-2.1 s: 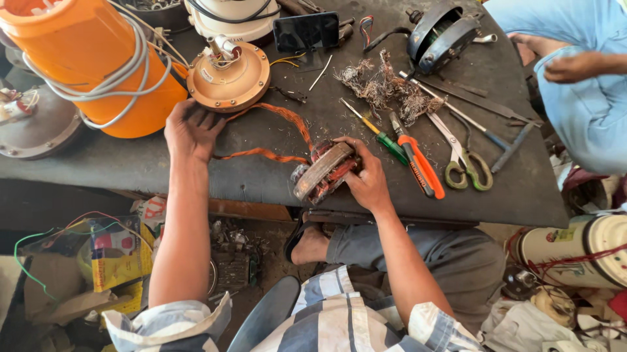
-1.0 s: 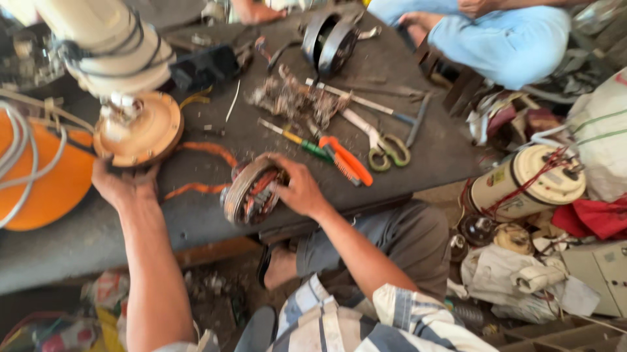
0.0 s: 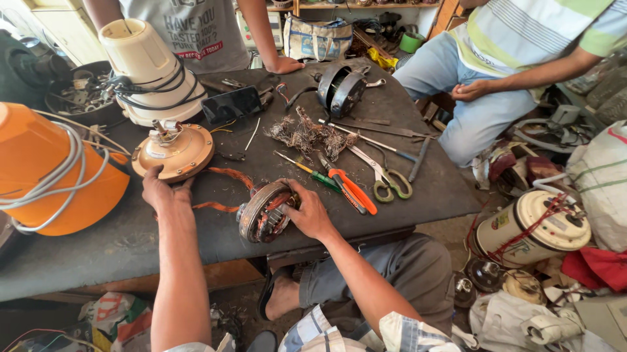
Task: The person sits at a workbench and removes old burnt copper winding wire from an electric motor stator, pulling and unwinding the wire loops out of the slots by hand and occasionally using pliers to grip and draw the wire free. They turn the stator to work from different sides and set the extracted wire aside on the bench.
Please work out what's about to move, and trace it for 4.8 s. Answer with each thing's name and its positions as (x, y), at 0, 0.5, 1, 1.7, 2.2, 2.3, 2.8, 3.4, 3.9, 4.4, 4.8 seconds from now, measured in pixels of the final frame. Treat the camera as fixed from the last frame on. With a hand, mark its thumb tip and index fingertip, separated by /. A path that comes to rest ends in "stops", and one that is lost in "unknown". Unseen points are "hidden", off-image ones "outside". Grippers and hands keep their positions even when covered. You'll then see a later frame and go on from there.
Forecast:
copper-coloured round fan motor housing: (173, 152) (174, 151) (172, 154) (169, 54) (175, 34) (173, 31) (179, 37) hidden hidden hidden hidden
motor stator with copper windings: (267, 212) (268, 210) (271, 208) (272, 205) (271, 205) (272, 205) (271, 206) (272, 208) (255, 216) (271, 220) (272, 220)
small thin screwdriver: hidden hidden hidden hidden hidden hidden hidden hidden (315, 200) (296, 237) (292, 233)
left hand: (158, 160)/(159, 154) (169, 162)/(139, 169) (164, 170)/(135, 175) (153, 91)/(127, 84) (158, 57)/(128, 62) (159, 57)/(129, 63) (162, 51)/(130, 59) (283, 164)/(276, 129) (249, 191)/(253, 169) (277, 202)/(282, 175) (278, 203)/(283, 177)
right hand: (284, 207)/(281, 181) (282, 205)/(281, 179) (281, 202)/(283, 178) (280, 199)/(284, 175) (279, 199)/(283, 175) (279, 199)/(283, 175) (279, 200)/(284, 176) (281, 200)/(294, 174) (320, 206)/(308, 185) (299, 242)/(292, 232) (300, 241)/(291, 231)

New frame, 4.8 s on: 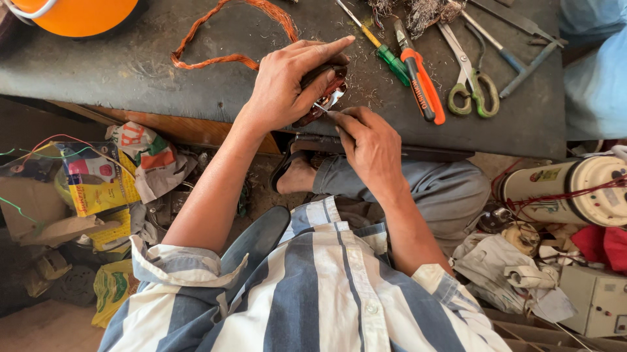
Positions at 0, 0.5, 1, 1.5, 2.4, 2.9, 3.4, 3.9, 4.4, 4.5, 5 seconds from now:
motor stator with copper windings: (317, 92) (318, 92) (319, 92) (318, 92) (316, 88) (315, 84) (316, 79) (319, 72) (318, 70) (319, 68) (324, 69)
loop of copper winding wire: (229, 33) (229, 33) (229, 33) (229, 33) (223, 41) (203, 87) (265, 178) (338, 171) (317, 152) (322, 157) (321, 159)
small thin screwdriver: (332, 116) (332, 117) (332, 116) (333, 115) (355, 103) (351, 99) (350, 99) (349, 100) (348, 100) (347, 103) (328, 114)
left hand: (330, 73)/(348, 37) (329, 74)/(349, 35) (330, 75)/(349, 36) (329, 74)/(349, 35) (328, 63)/(342, 22) (335, 55)/(342, 7) unknown
right hand: (339, 128)/(333, 113) (346, 131)/(334, 117) (349, 130)/(334, 117) (353, 127)/(337, 115) (351, 121)/(345, 109) (334, 101)/(337, 88) (305, 110)/(348, 67) (361, 97)/(367, 80) (347, 124)/(346, 105) (348, 122)/(348, 97) (335, 121)/(328, 104)

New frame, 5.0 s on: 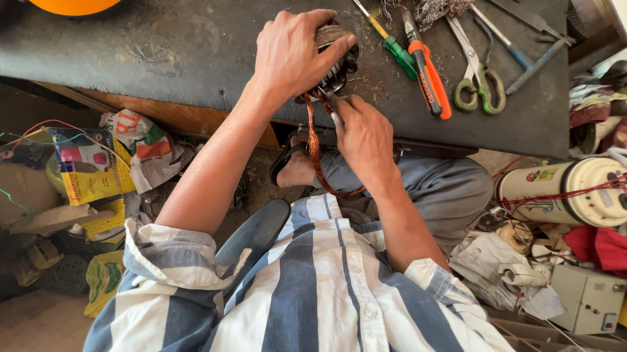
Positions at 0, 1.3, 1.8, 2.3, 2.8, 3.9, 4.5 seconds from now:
left hand: (352, 40)/(328, 13) (351, 31)/(325, 9) (353, 29)/(328, 13) (351, 25)/(327, 7) (348, 29)/(325, 12) (352, 35)/(328, 4) (351, 36)/(328, 6)
right hand: (337, 114)/(331, 97) (331, 109)/(322, 85) (327, 98)/(324, 83) (327, 85)/(329, 78) (325, 95)/(323, 83) (331, 96)/(333, 91) (327, 96)/(325, 86)

